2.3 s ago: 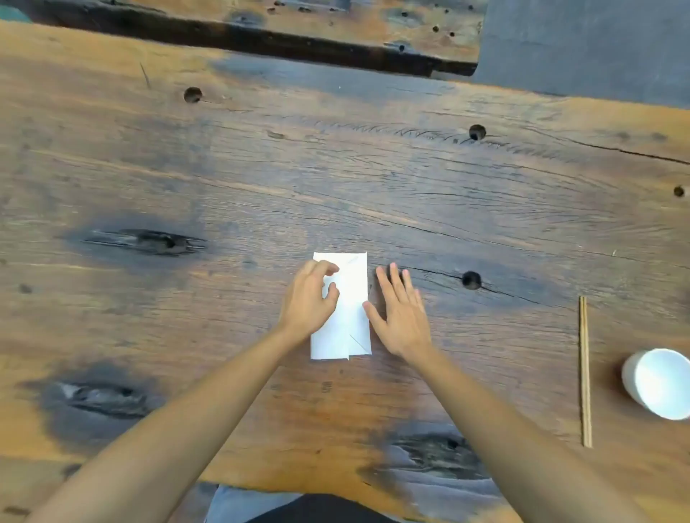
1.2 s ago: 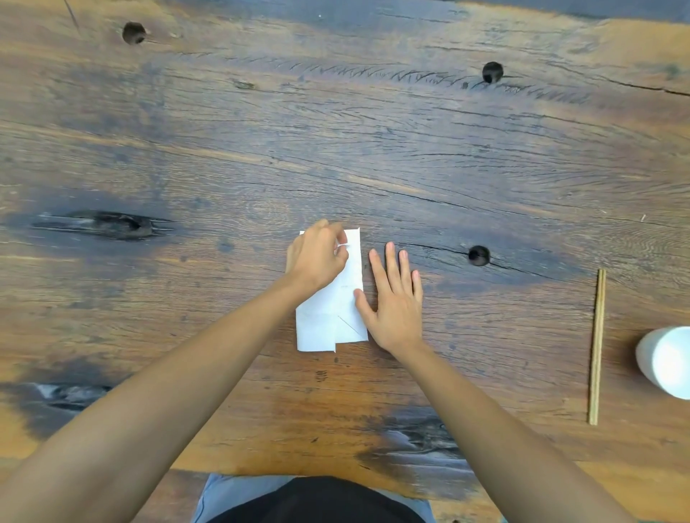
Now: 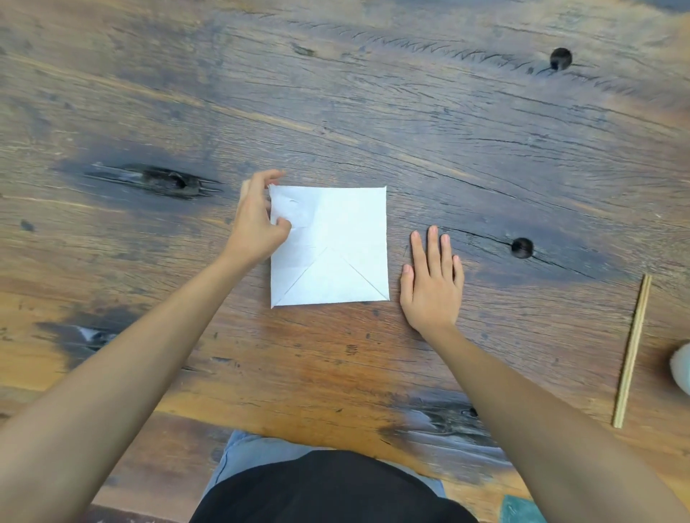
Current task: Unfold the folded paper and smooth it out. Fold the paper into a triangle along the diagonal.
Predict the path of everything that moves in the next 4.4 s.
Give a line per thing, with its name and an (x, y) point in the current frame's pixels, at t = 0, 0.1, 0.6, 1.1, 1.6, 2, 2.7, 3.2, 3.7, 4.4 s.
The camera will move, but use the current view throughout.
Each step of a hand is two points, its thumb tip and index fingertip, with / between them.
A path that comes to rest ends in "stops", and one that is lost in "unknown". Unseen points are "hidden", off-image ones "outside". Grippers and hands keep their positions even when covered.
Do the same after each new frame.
white paper sheet: (330, 246) (328, 245) (352, 240) (360, 239) (365, 238) (363, 239) (362, 242) (366, 247) (390, 263) (387, 265)
left hand: (279, 220)/(279, 177) (270, 219)/(263, 178) (364, 269)/(365, 220) (337, 211)/(337, 177) (352, 253)/(357, 218) (313, 246)/(311, 208) (329, 200)/(313, 174) (338, 205)/(334, 204) (383, 287)/(388, 280) (391, 307)/(391, 303)
right hand: (413, 265)/(422, 234) (413, 265)/(422, 234) (414, 253)/(425, 221) (394, 233)/(401, 201) (375, 254)/(386, 222) (397, 263)/(413, 229) (408, 303)/(459, 275) (408, 303)/(460, 277) (410, 303)/(460, 276) (411, 308)/(458, 277)

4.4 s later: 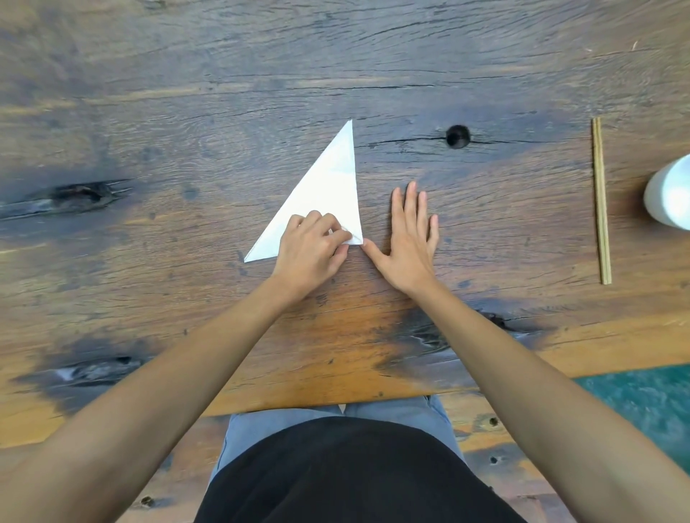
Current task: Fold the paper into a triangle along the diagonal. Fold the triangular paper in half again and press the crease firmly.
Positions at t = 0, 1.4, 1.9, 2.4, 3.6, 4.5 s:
white paper sheet: (323, 203) (318, 207) (318, 204) (317, 204) (311, 208) (287, 228)
left hand: (342, 244)/(342, 241) (298, 257)/(276, 218) (307, 242)/(274, 213) (306, 243)/(275, 215) (327, 250)/(315, 212) (251, 293)/(245, 257)
right hand: (365, 239)/(401, 190) (361, 229)/(385, 187) (320, 228)/(302, 196) (305, 221)/(286, 187) (351, 160)/(341, 142) (280, 236)/(272, 227)

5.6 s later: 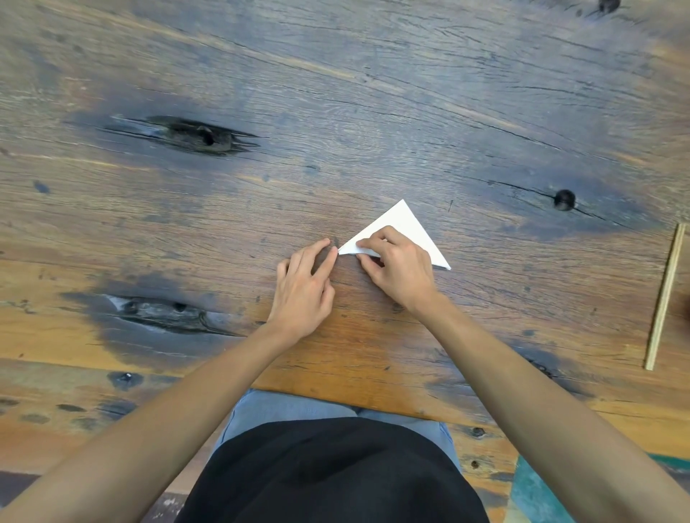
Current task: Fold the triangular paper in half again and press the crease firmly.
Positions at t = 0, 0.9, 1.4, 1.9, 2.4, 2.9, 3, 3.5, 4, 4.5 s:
white paper sheet: (399, 233) (402, 236) (396, 241) (396, 239) (409, 240) (409, 243) (410, 243) (402, 246) (398, 239) (395, 240)
left hand: (324, 284)/(331, 252) (331, 282)/(341, 247) (334, 281)/(340, 250) (333, 282)/(338, 250) (411, 238)/(408, 203) (402, 235)/(405, 201) (406, 236)/(408, 200) (401, 249)/(408, 214) (390, 248)/(398, 210) (365, 253)/(373, 216)
right hand: (361, 253)/(360, 243) (356, 256)/(355, 247) (385, 241)/(396, 206) (429, 272)/(436, 237) (418, 246)/(425, 213) (438, 280)/(445, 247) (444, 286)/(451, 252) (407, 252)/(412, 218) (410, 262)/(417, 226) (415, 268)/(421, 231)

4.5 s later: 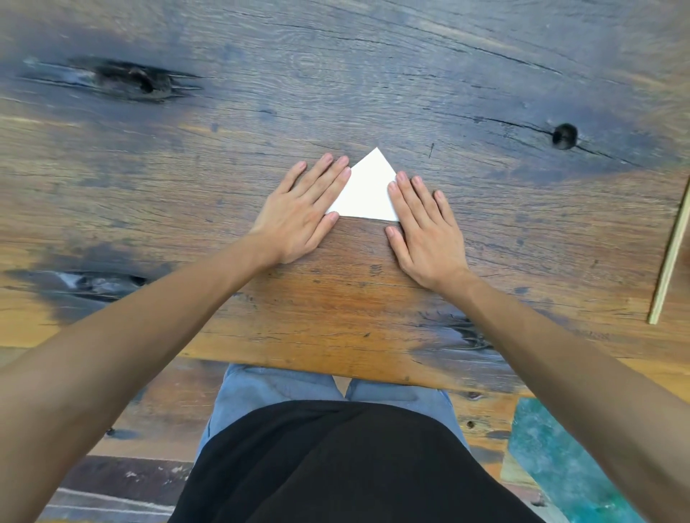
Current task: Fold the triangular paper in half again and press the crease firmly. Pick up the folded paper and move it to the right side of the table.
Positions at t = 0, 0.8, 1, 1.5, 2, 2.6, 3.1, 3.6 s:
white paper sheet: (369, 194) (372, 190) (371, 191) (372, 182) (391, 217) (491, 246) (599, 235) (630, 254)
left hand: (335, 210)/(342, 167) (364, 205)/(348, 150) (362, 204)/(347, 152) (367, 173)/(369, 168) (363, 220)/(362, 216) (474, 229)/(477, 228) (592, 210)/(597, 207) (622, 210)/(613, 207)
right hand: (393, 225)/(398, 183) (380, 165)/(394, 144) (374, 170)/(385, 154) (375, 166)/(382, 164) (422, 219)/(422, 219) (508, 232)/(502, 233) (613, 249)/(607, 248) (637, 283)/(619, 287)

